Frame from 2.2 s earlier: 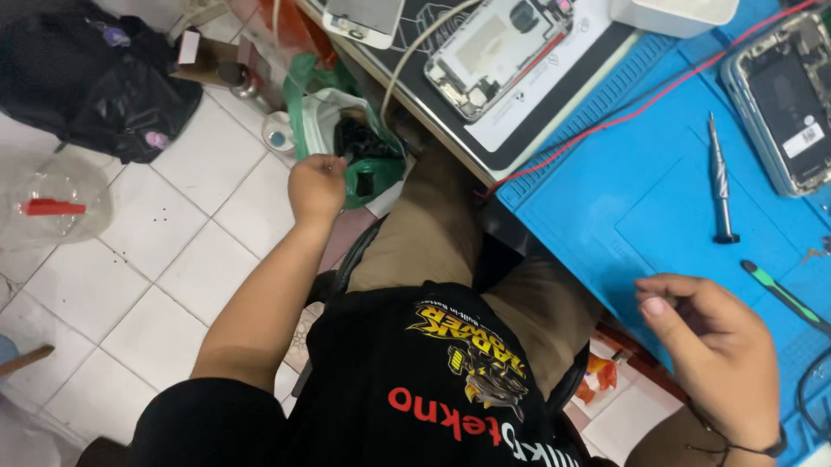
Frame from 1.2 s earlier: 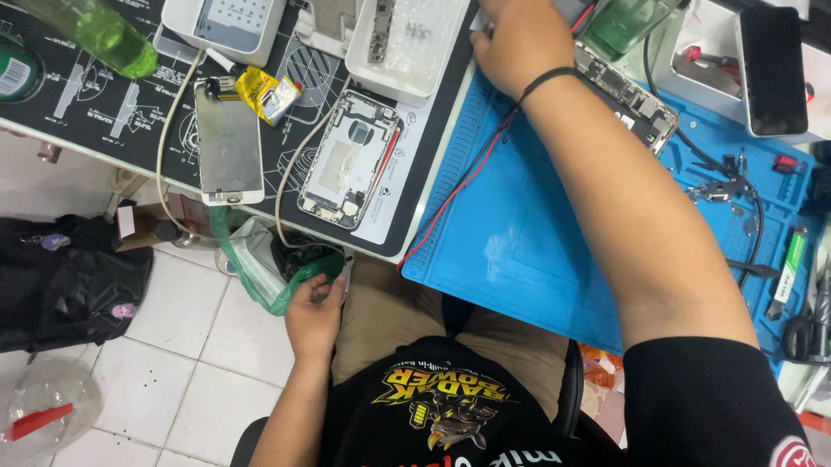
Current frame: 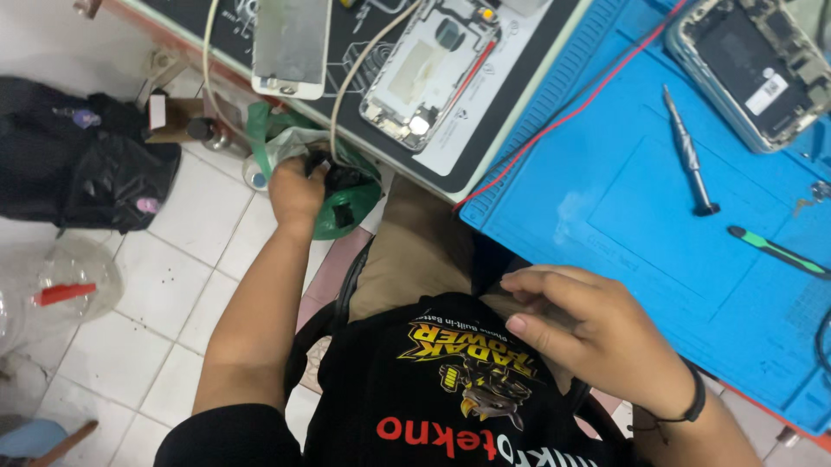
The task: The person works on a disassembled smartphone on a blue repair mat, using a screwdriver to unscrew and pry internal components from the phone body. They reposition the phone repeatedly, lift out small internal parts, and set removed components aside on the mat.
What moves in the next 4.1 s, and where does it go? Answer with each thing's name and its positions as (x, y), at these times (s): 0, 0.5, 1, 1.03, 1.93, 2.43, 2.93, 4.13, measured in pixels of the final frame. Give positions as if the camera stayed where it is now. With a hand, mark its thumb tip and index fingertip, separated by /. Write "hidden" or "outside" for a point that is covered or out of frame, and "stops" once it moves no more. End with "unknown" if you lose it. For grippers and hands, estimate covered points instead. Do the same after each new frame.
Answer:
opened smartphone body with black battery: (753, 69) (753, 69) (753, 69) (753, 69) (709, 217) (684, 299) (687, 283) (678, 270)
left hand: (326, 149)/(315, 139) (427, 229)/(404, 181) (467, 177)/(466, 157) (457, 175)/(457, 156) (409, 188)/(399, 175) (487, 365)/(497, 328) (609, 305)/(681, 188) (593, 284)/(668, 183)
right hand: (517, 325)/(513, 284) (761, 298)/(752, 289) unknown

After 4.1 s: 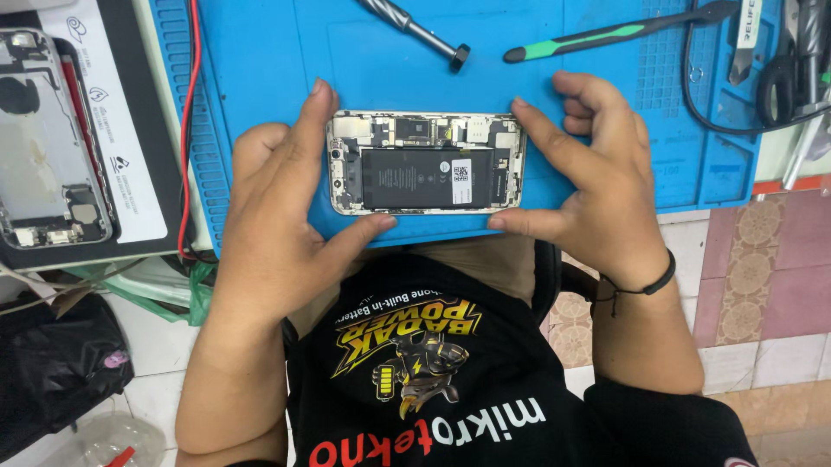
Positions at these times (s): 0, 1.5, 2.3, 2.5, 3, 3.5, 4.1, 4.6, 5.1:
silver precision screwdriver: (405, 22) (645, 151) (612, 109) (606, 105) (599, 96) (547, 96) (550, 91) (544, 101) (609, 78)
left hand: (387, 224)/(316, 87) (377, 219)/(325, 106) (395, 204)/(325, 92) (393, 206)/(325, 93) (392, 208)/(324, 97) (394, 209)/(327, 100) (392, 215)/(332, 112) (393, 210)/(339, 111) (444, 141)/(417, 35)
right hand: (492, 225)/(519, 110) (674, 150)/(682, 145) (636, 121)/(643, 93) (631, 114)/(639, 99) (616, 101)/(630, 81) (564, 120)/(603, 100) (559, 98)/(535, 52) (588, 113)/(579, 87) (632, 78)/(652, 53)

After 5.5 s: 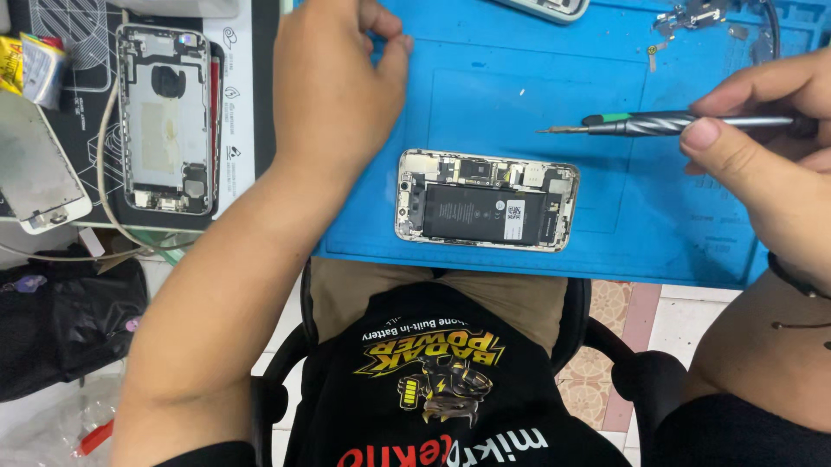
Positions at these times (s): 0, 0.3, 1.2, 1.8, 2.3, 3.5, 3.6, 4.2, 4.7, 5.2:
silver precision screwdriver: (665, 125) (674, 130) (634, 162) (611, 167) (592, 170) (685, 148) (703, 160) (655, 210) (637, 208) (609, 208)
left hand: (404, 43)/(387, 15) (398, 13)/(386, 5) (533, 276)/(555, 199) (529, 272)/(548, 198) (532, 268)/(542, 201) unknown
right hand: (691, 127)/(719, 104) (707, 139)/(732, 119) (636, 160)/(654, 145) (605, 162)/(620, 134) (610, 179)/(616, 133) (713, 154)/(740, 143) (727, 172)/(750, 163) (657, 208)/(681, 198) (645, 209)/(669, 200) (636, 212)/(652, 203)

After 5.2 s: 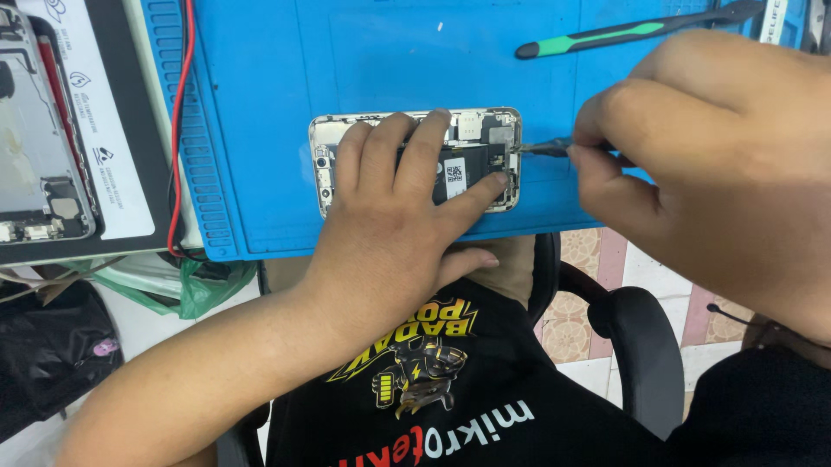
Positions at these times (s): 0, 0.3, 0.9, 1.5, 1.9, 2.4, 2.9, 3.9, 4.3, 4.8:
silver precision screwdriver: (558, 148) (555, 146) (549, 149) (569, 146) (635, 132) (612, 110) (625, 113) (595, 176) (581, 177) (564, 178)
left hand: (487, 263)/(499, 181) (486, 263)/(498, 181) (481, 271)/(495, 183) (491, 240)/(474, 164) (472, 185)/(473, 109) (302, 33)/outside outside (500, 258)/(510, 156) (498, 256)/(508, 158) (493, 256)/(506, 158)
right hand: (588, 148)/(604, 135) (586, 143)/(601, 133) (577, 166)/(559, 102) (591, 175)/(590, 147) (645, 151)/(675, 106) (612, 122)/(648, 95) (638, 120)/(670, 95) (616, 185)/(622, 168) (584, 210)/(558, 149) (591, 198)/(583, 149)

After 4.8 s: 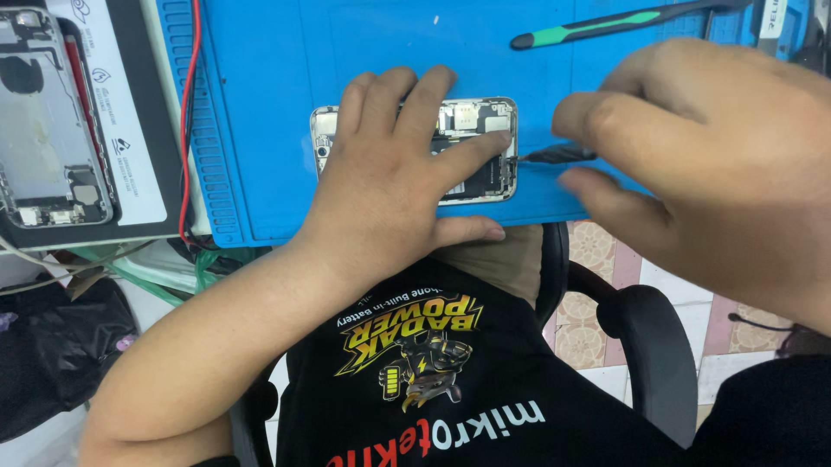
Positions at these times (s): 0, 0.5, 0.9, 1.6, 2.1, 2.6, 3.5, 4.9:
silver precision screwdriver: (561, 154) (626, 138) (596, 133) (633, 96) (620, 176) (578, 175) (540, 179) (550, 174)
left hand: (493, 239)/(503, 138) (498, 217)/(495, 125) (454, 154)/(453, 83) outside (434, 187)/(441, 116) (487, 246)/(510, 147) (484, 241)/(509, 150) (493, 245)/(502, 146)
right hand: (589, 175)/(578, 124) (628, 158)/(652, 122) (617, 140)/(642, 107) (651, 101)/(682, 88) (630, 189)/(656, 159) (587, 192)/(608, 170) (569, 193)/(615, 181) (583, 202)/(580, 164)

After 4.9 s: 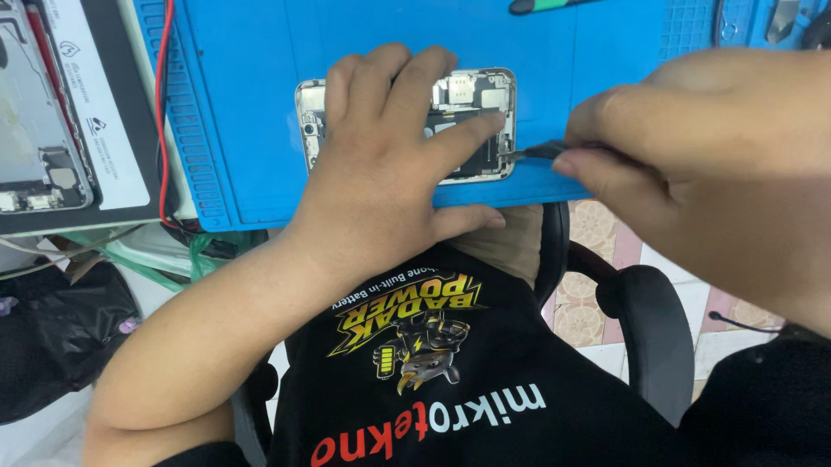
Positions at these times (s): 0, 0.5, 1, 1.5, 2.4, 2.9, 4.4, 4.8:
silver precision screwdriver: (545, 150) (629, 140) (627, 139) (605, 146) (565, 139) (619, 148) hidden (522, 172)
left hand: (488, 225)/(497, 122) (476, 173)/(506, 96) (445, 175)/(463, 94) (487, 208)/(501, 123) (476, 199)/(480, 131) (469, 191)/(459, 142) (483, 218)/(492, 146) (484, 221)/(499, 139)
right hand: (579, 180)/(576, 140) (641, 154)/(675, 120) (621, 147)/(659, 121) (595, 162)/(629, 140) (607, 170)/(607, 139) (620, 161)/(646, 131) (568, 208)/(520, 149) (560, 213)/(543, 145)

